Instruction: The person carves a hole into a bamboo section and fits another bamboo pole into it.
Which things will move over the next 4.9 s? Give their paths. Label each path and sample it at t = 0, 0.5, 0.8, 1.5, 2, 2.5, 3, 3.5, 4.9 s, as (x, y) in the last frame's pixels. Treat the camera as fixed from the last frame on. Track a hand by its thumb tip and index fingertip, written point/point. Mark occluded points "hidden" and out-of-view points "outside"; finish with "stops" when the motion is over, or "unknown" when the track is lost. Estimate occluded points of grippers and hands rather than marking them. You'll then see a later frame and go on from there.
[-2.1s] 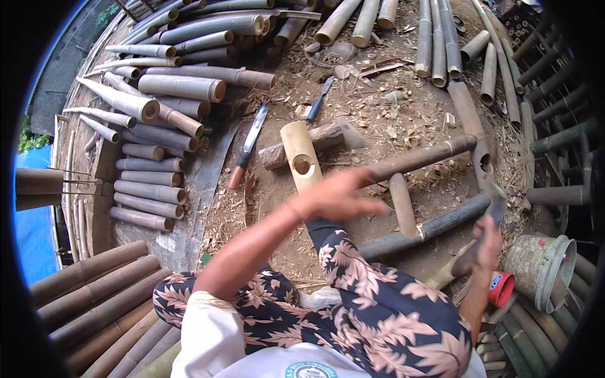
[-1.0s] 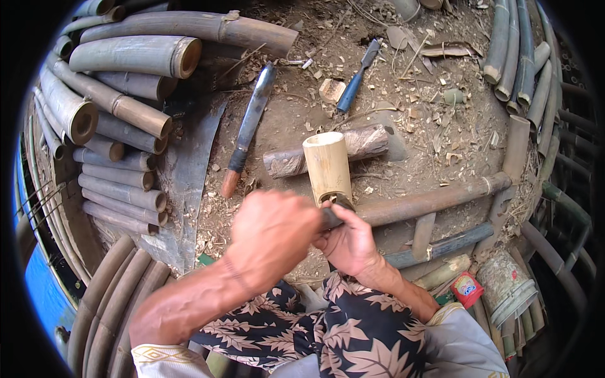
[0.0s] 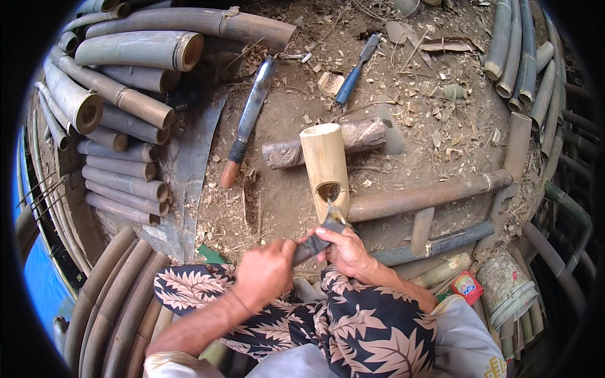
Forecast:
curved carving knife with dark handle: (312, 246) (304, 237) (350, 232) (347, 234) (306, 189) (305, 206) (298, 229) (337, 234) (365, 208)
left hand: (286, 263)/(284, 256) (272, 244)/(276, 233) (348, 263)/(338, 251) (348, 263)/(336, 243) (305, 202)/(299, 199) (294, 215)/(285, 213) (277, 238)/(277, 231) (339, 254)/(333, 245) (360, 195)/(368, 211)
right hand: (323, 227)/(311, 233) (312, 223)/(299, 228) (343, 215)/(340, 226) (341, 222)/(340, 234) (336, 187)/(323, 186) (327, 188)/(315, 193) (316, 217)/(305, 218) (333, 220)/(333, 229) (369, 220)/(371, 208)

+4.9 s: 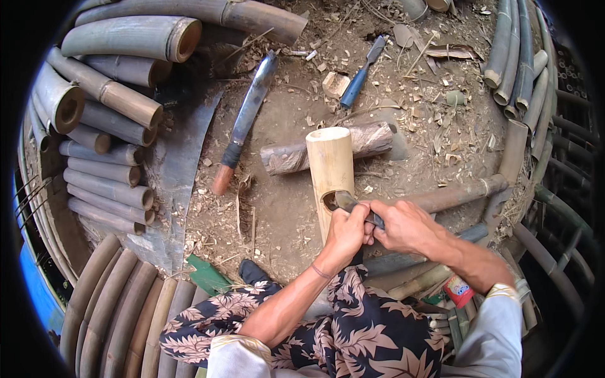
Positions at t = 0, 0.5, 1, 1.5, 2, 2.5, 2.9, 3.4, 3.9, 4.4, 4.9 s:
curved carving knife with dark handle: (371, 216) (370, 217) (369, 187) (329, 236) (380, 231) (368, 236) (345, 242) (363, 214) (364, 215) (373, 205) (298, 239)
left hand: (366, 203)/(374, 220) (368, 209)/(369, 221) (334, 200)/(356, 192) (329, 221)/(331, 237) (360, 216)/(379, 212) (356, 216)/(374, 218) (340, 221)/(342, 243) (353, 202)/(369, 214) (361, 203)/(367, 215) (337, 214)/(365, 224) (296, 261)/(289, 246)
right hand: (375, 229)/(376, 216) (376, 233)/(368, 214) (366, 217)/(360, 198) (326, 248)/(331, 238) (390, 243)/(379, 221) (379, 248)/(377, 225) (343, 252)/(342, 242) (373, 225)/(366, 209) (369, 231)/(370, 215) (361, 218)/(362, 206) (297, 221)/(293, 241)

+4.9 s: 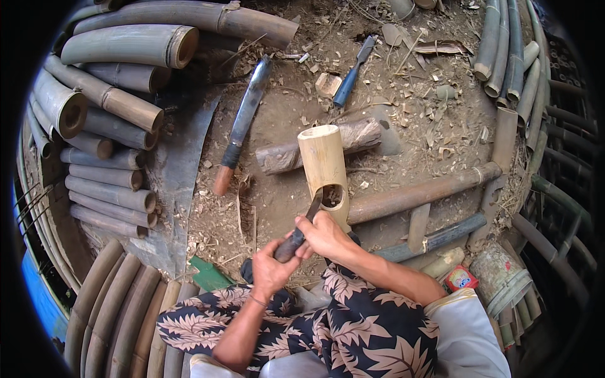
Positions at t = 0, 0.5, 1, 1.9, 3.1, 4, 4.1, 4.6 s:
curved carving knife with dark handle: (298, 234) (309, 209) (332, 194) (343, 231) (348, 233) (293, 203) (291, 220) (344, 228)
left hand: (297, 256)/(289, 242) (303, 222)/(290, 213) (336, 204)/(327, 200) (341, 260)/(331, 246) (354, 258)/(344, 240) (284, 210)/(278, 208) (276, 217)/(271, 214) (353, 251)/(345, 241)
right hand: (296, 217)/(293, 237) (335, 190)/(319, 198) (348, 190)/(330, 188) (337, 215)/(329, 225) (342, 213)/(341, 222) (323, 202)/(309, 201) (319, 208)/(304, 207) (338, 214)/(340, 223)

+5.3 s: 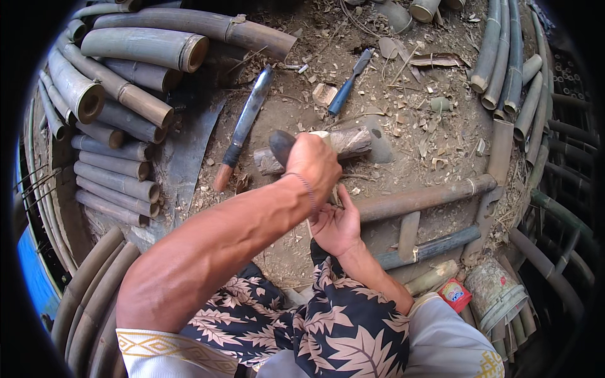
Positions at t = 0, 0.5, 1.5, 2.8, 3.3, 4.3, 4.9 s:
curved carving knife with dark handle: (304, 168) (357, 231) (359, 206) (353, 230) (328, 247) (357, 215) (358, 208)
left hand: (309, 183)/(301, 181) (358, 230)/(338, 233) (351, 193)/(360, 208) (346, 210)/(358, 219) (330, 227)/(336, 234) (351, 202)/(356, 219) (346, 194)/(356, 206)
right hand: (336, 186)/(321, 186) (351, 240)/(348, 220) (362, 216)/(364, 210) (365, 242)/(360, 220) (333, 258)/(329, 232) (358, 227)/(354, 208) (359, 217)/(355, 202)

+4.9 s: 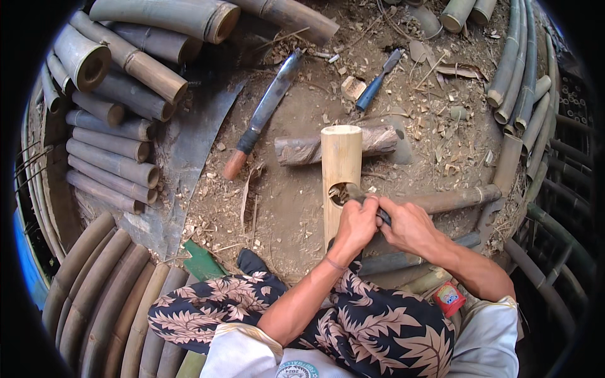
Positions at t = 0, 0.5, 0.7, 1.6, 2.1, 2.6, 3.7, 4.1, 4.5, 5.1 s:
curved carving knife with dark handle: (376, 210) (381, 195) (372, 221) (347, 185) (308, 236) (351, 233) (324, 241) (344, 241) (317, 199) (305, 224)
left hand: (364, 195)/(373, 207) (352, 217)/(371, 218) (368, 278)/(362, 240) (352, 201)/(347, 199) (288, 249)/(291, 234) (351, 262)/(342, 247) (304, 263)/(307, 244) (343, 264)/(336, 242) (298, 204)/(293, 196) (281, 231)/(281, 224)
right hand: (378, 219)/(375, 203) (364, 207)/(371, 200) (362, 225)/(363, 226) (362, 195)/(338, 184) (322, 224)/(314, 227) (347, 214)/(344, 226) (333, 226)/(324, 234) (341, 224)/(337, 233) (341, 192)/(328, 187) (324, 220)/(311, 219)

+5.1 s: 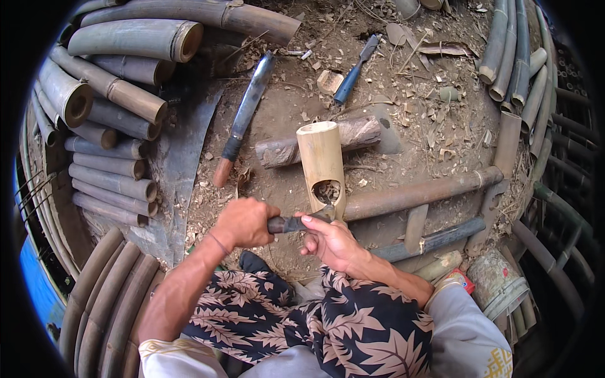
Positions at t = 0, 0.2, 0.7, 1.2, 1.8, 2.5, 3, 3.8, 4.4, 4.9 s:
curved carving knife with dark handle: (291, 224) (327, 239) (380, 211) (352, 228) (359, 207) (357, 206) (349, 156) (286, 213) (301, 198) (313, 239)
left hand: (269, 234)/(268, 226) (325, 259)/(319, 250) (360, 213)/(381, 216) (344, 217)/(352, 234) (354, 197)/(358, 221) (347, 190)/(358, 201) (315, 195)/(350, 194) (269, 231)/(258, 218) (289, 199)/(282, 199) (302, 260)/(300, 247)
right hand: (308, 218)/(296, 218) (323, 231)/(325, 228) (385, 225)/(378, 205) (351, 235)/(350, 230) (361, 218)/(362, 203) (362, 214)/(356, 193) (338, 189)/(344, 183) (299, 196)/(287, 203) (326, 200)/(310, 195) (316, 229)/(314, 231)

